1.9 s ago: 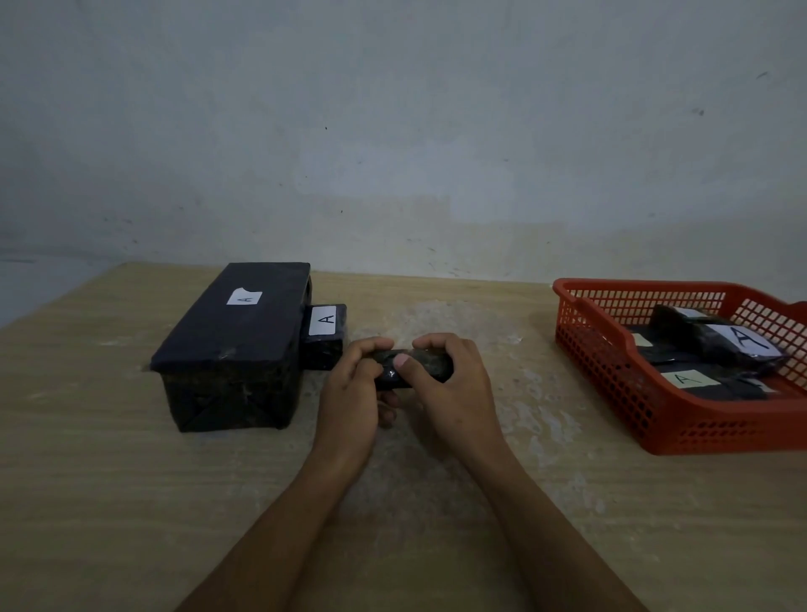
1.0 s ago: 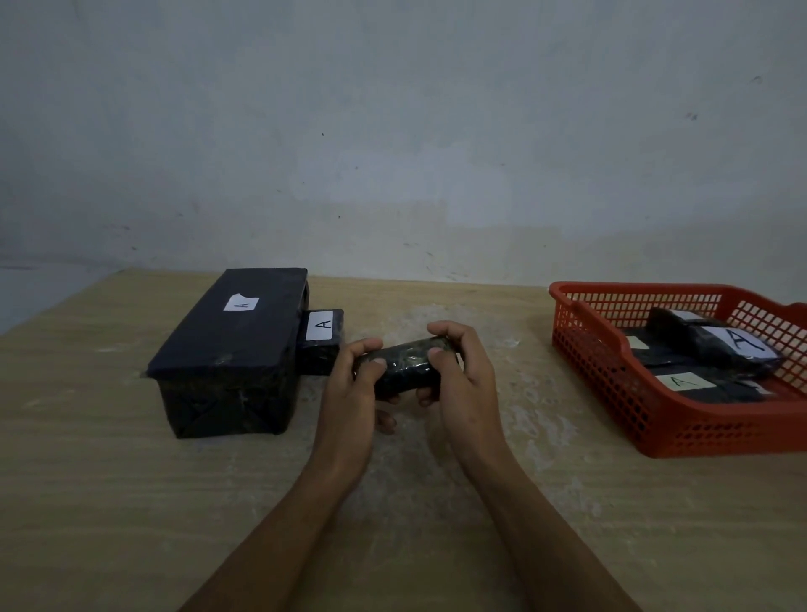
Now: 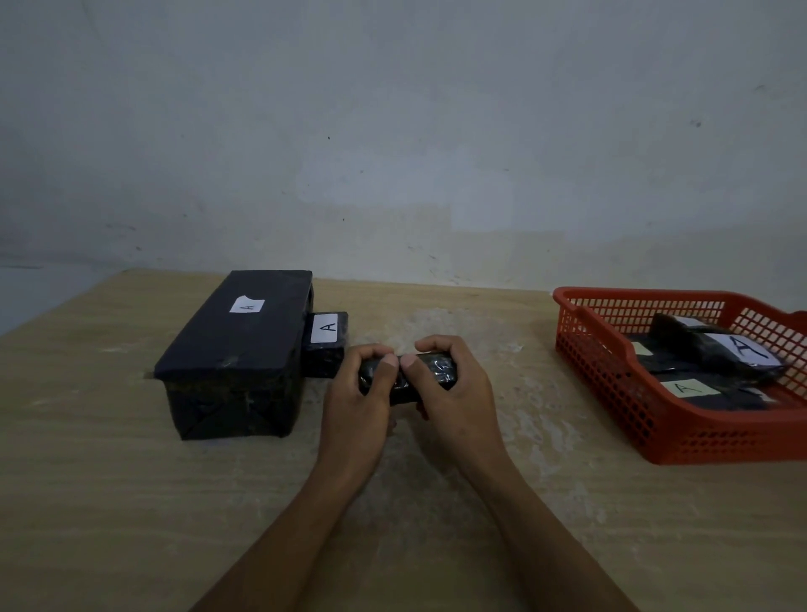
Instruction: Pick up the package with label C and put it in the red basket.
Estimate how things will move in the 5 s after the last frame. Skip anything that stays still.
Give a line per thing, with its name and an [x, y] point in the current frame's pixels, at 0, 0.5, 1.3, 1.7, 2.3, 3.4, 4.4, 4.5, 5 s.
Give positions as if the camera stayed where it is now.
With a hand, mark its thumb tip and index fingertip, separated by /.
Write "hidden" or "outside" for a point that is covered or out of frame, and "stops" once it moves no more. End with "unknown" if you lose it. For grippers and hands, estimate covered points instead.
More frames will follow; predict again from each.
slim black package labeled C: [407, 376] [406, 378] [404, 382] [405, 384] [407, 386] [412, 366] [417, 359] [416, 359] [410, 367]
left hand: [387, 355]/[394, 350] [371, 355]/[393, 353] [361, 361]/[387, 350] [365, 363]/[390, 353] [380, 364]/[398, 355] [379, 359]/[389, 339] [390, 345]/[416, 351] [387, 345]/[415, 345] [417, 348]/[407, 330]
right hand: [406, 355]/[414, 346] [409, 357]/[413, 349] [427, 348]/[413, 352] [427, 350]/[413, 355] [423, 347]/[412, 356] [452, 348]/[433, 335] [445, 335]/[425, 330] [443, 336]/[422, 331] [431, 339]/[421, 343]

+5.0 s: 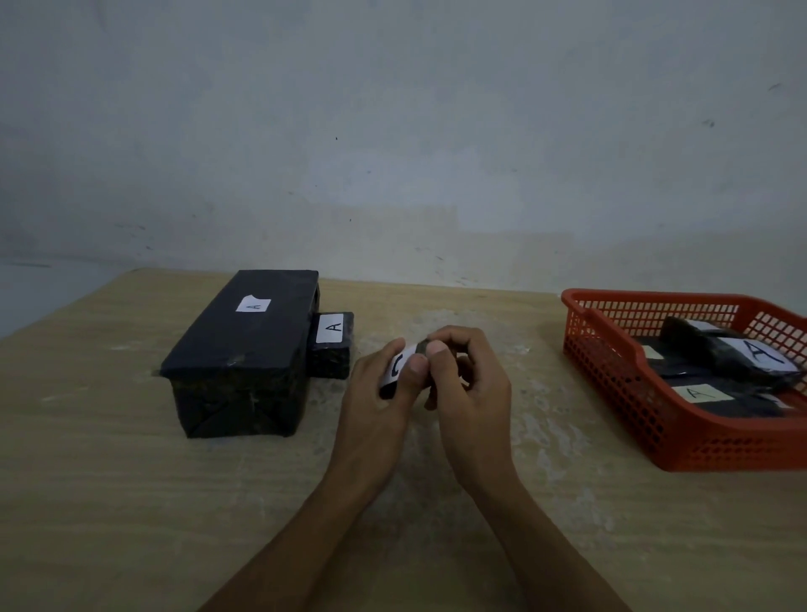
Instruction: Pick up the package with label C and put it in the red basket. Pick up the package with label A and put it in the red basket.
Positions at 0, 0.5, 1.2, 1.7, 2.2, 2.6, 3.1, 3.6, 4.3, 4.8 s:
slim black package labeled C: [414, 368] [425, 358] [444, 380] [463, 372] [613, 354] [787, 359] outside [795, 400] stops
left hand: [420, 350]/[411, 331] [382, 346]/[387, 322] [433, 363]/[436, 335] [426, 387]/[433, 346] [487, 410]/[476, 353] [637, 431]/[611, 372] [696, 394]/[670, 372] [704, 399]/[700, 377] [704, 402]/[697, 375] [690, 397]/[655, 352]
right hand: [435, 341]/[424, 344] [459, 341]/[460, 322] [465, 350]/[452, 351] [475, 364]/[479, 331] [632, 342]/[670, 299] [794, 347]/outside outside [784, 388]/[802, 378] outside/[804, 352] [764, 330]/[750, 332]

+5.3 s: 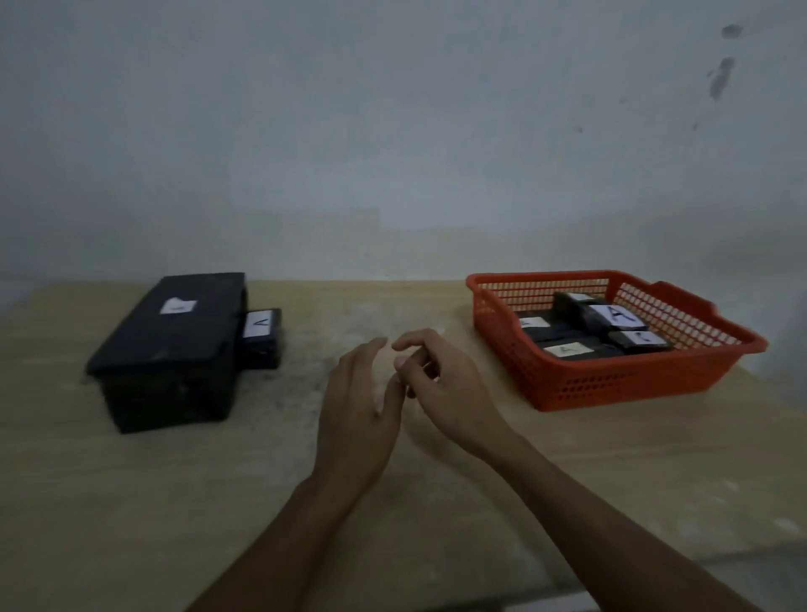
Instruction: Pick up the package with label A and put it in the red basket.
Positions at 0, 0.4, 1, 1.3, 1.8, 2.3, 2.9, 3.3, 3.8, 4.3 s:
small black package labeled A: [260, 337] [260, 337] [260, 337] [282, 337] [347, 374] [353, 369] [366, 371] [377, 378] [370, 368] [356, 378]
left hand: [400, 371]/[386, 334] [299, 359]/[283, 334] [260, 340]/[249, 323] [271, 338]/[259, 319] [329, 348]/[319, 346] [337, 353]/[319, 339] [350, 359]/[336, 340] [368, 369]/[357, 343] [359, 359]/[349, 339] [341, 347]/[341, 352]
right hand: [401, 356]/[393, 348] [317, 354]/[317, 361] [272, 287]/[288, 295] [276, 304]/[286, 328] [365, 353]/[367, 372] [371, 376]/[381, 362] [388, 346]/[379, 356] [378, 344]/[375, 357] [365, 351]/[363, 348] [359, 363]/[353, 351]

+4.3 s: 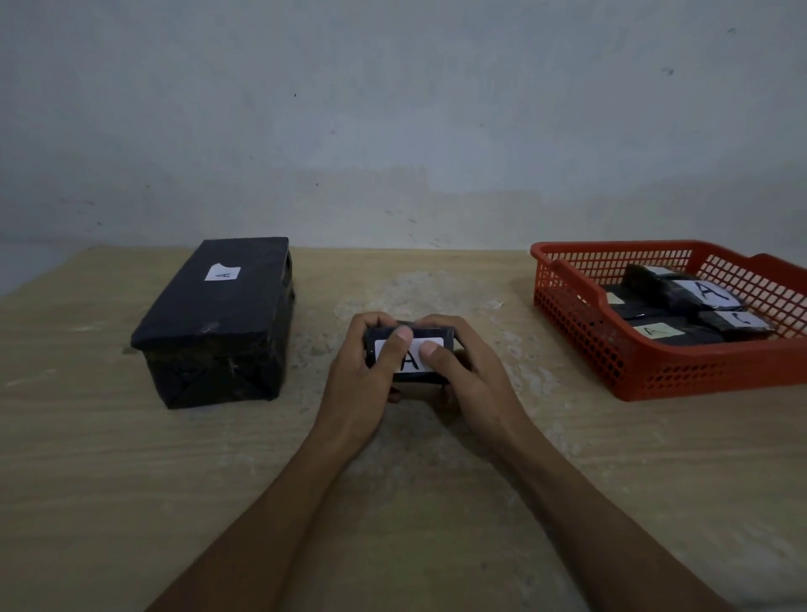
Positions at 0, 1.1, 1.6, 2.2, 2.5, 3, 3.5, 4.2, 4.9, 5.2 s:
small black package labeled A: [410, 357] [422, 347] [426, 343] [435, 351] [433, 351] [422, 344] [420, 349] [418, 343] [419, 354] [427, 356]
left hand: [404, 324]/[402, 330] [403, 326]/[407, 301] [412, 342]/[404, 300] [424, 346]/[418, 313] [415, 345]/[419, 316] [404, 331]/[407, 311] [403, 321]/[405, 318] [392, 324]/[392, 309] [403, 329]/[401, 311] [428, 342]/[413, 308]
right hand: [424, 343]/[414, 328] [450, 327]/[441, 297] [451, 347]/[442, 303] [440, 342]/[437, 328] [439, 346]/[438, 330] [435, 329]/[437, 312] [440, 323]/[427, 314] [441, 335]/[437, 308] [425, 335]/[434, 332] [454, 321]/[447, 333]

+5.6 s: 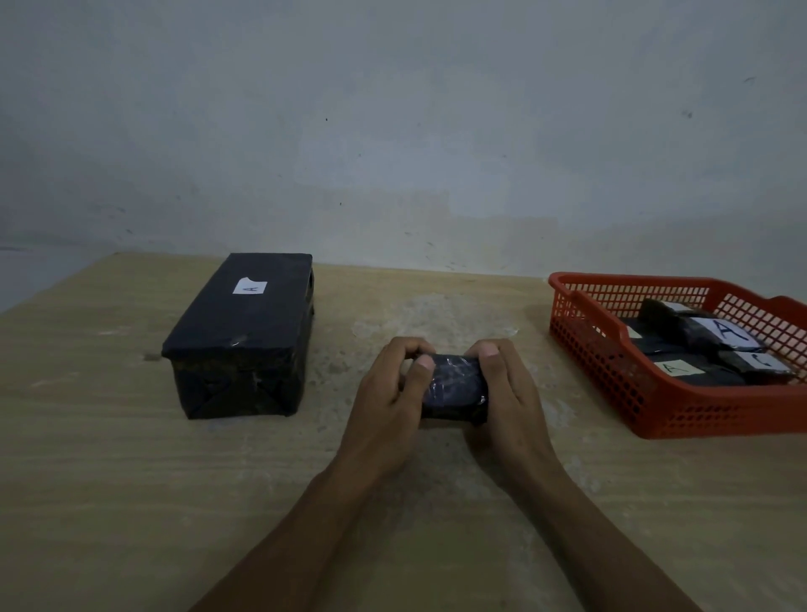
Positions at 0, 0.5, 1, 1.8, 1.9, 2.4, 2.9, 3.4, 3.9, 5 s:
small black package labeled A: [450, 386] [453, 369] [446, 374] [452, 383] [452, 384] [453, 389] [454, 385] [458, 377] [452, 371] [443, 366]
left hand: [426, 358]/[438, 353] [412, 348]/[419, 337] [423, 357]/[425, 336] [439, 369]/[436, 345] [437, 369]/[435, 348] [442, 375]/[445, 357] [448, 381]/[454, 355] [436, 363]/[446, 342] [434, 363]/[435, 336] [439, 355]/[437, 345]
right hand: [480, 343]/[462, 365] [477, 349]/[471, 338] [468, 367]/[464, 334] [473, 363]/[471, 354] [465, 366]/[467, 352] [463, 373]/[465, 352] [463, 361]/[459, 361] [475, 350]/[467, 345] [465, 367]/[463, 338] [454, 354]/[448, 335]

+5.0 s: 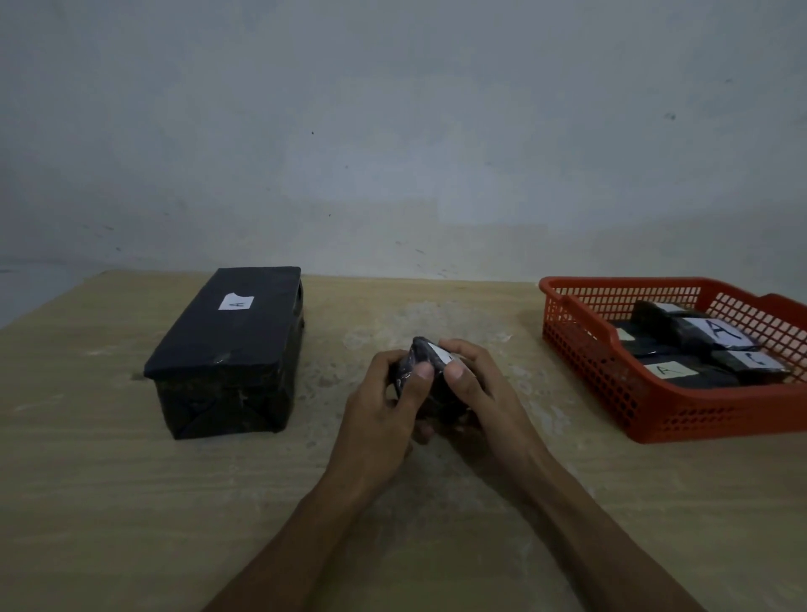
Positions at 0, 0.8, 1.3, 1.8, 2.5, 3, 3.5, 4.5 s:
small black package labeled A: [431, 376] [435, 390] [440, 383] [451, 373] [453, 370] [443, 383] stops
left hand: [426, 366]/[425, 355] [429, 374]/[430, 365] [408, 369]/[422, 367] [412, 368]/[426, 357] [426, 374]/[431, 350] [456, 385]/[431, 349] [459, 394]/[436, 354] [459, 392]/[442, 361]
right hand: [441, 364]/[436, 344] [457, 357]/[424, 357] [465, 356]/[443, 345] [489, 342]/[455, 346] [504, 347]/[471, 350] [471, 359]/[460, 355] [477, 371]/[461, 359] [474, 372]/[455, 367]

